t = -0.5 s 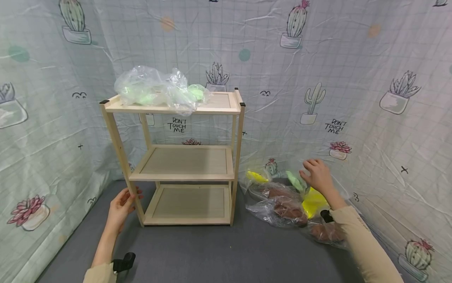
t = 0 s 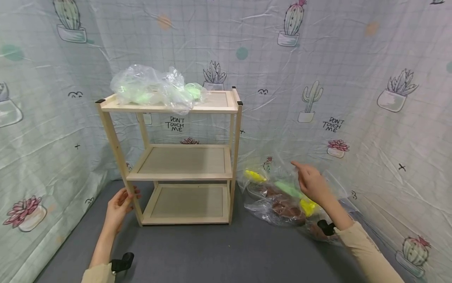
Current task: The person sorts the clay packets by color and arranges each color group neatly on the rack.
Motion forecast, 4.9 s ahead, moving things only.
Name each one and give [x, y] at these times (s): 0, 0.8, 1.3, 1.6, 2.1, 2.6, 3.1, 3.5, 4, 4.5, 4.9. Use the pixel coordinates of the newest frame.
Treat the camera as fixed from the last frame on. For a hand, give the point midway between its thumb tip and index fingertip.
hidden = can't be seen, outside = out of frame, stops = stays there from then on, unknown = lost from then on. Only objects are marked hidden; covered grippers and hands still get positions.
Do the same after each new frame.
green clay in clear bag: [287, 188] [284, 191] [283, 191] [283, 191] [286, 193] [287, 189] [282, 171] [282, 148] [277, 113] [245, 84] [220, 82]
right hand: [293, 171] [284, 197] [285, 200] [286, 199] [289, 196] [289, 192] [285, 173] [289, 151] [279, 118] [240, 94] [217, 89]

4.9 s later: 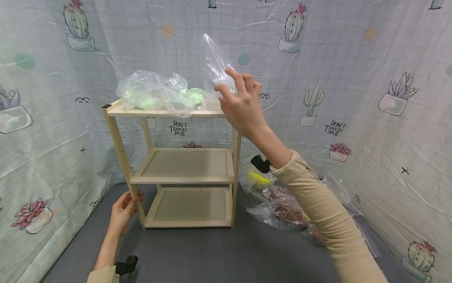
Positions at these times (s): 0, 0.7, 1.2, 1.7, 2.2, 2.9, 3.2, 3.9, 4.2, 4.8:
right hand: [218, 93] [212, 100] [214, 106] [213, 111] [220, 119] [243, 150] [253, 169] [282, 205] [290, 208] [293, 216]

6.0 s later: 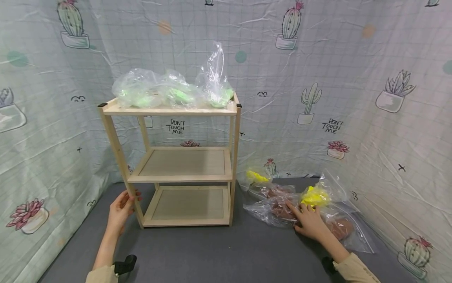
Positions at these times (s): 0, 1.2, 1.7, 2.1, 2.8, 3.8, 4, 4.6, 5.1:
brown clay in clear bag: [284, 210] [284, 214] [286, 209] [290, 203] [279, 200] [218, 183] [214, 178] [204, 171] [197, 171]
right hand: [289, 215] [288, 218] [292, 215] [298, 211] [285, 211] [221, 193] [213, 185] [199, 178] [198, 180]

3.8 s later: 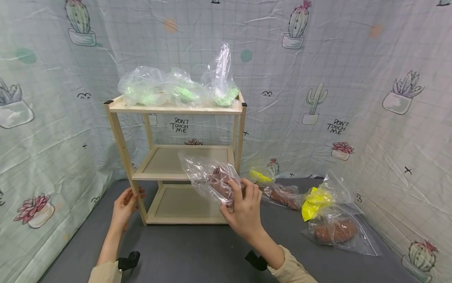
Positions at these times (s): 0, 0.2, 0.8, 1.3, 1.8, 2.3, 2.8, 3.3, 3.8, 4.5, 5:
brown clay in clear bag: [222, 182] [218, 177] [208, 169] [201, 170] [194, 166] [178, 165] [164, 163] [159, 161] stops
right hand: [225, 192] [217, 184] [202, 176] [202, 178] [192, 174] [174, 172] [158, 172] [155, 170] [168, 175] [204, 202] [256, 219]

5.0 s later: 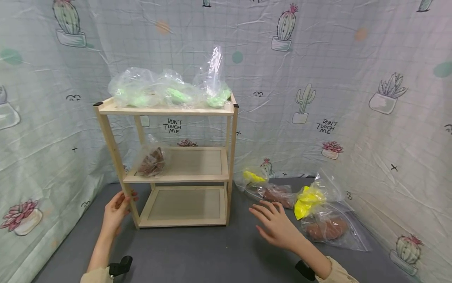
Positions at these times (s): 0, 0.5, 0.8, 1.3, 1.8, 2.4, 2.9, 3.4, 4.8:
brown clay in clear zip bag: [327, 229] [327, 229] [327, 229] [325, 228] [323, 228] [323, 232] [322, 235] [315, 232] [282, 221]
right hand: [250, 218] [297, 225] [320, 226] [327, 234] [325, 234] [327, 239] [328, 242] [323, 237] [289, 226]

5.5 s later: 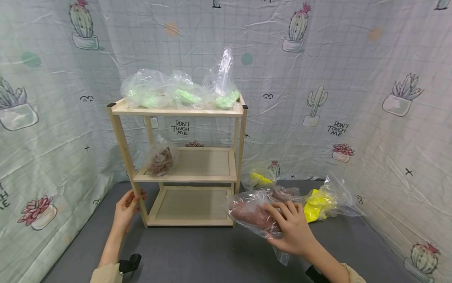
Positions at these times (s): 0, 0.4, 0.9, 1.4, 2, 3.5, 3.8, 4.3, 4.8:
brown clay in clear zip bag: [255, 215] [233, 200] [212, 175] [207, 167] [198, 171] [188, 159] stops
right hand: [261, 220] [243, 209] [217, 184] [202, 174] [196, 184] [184, 173] [184, 172] [191, 175] [221, 194]

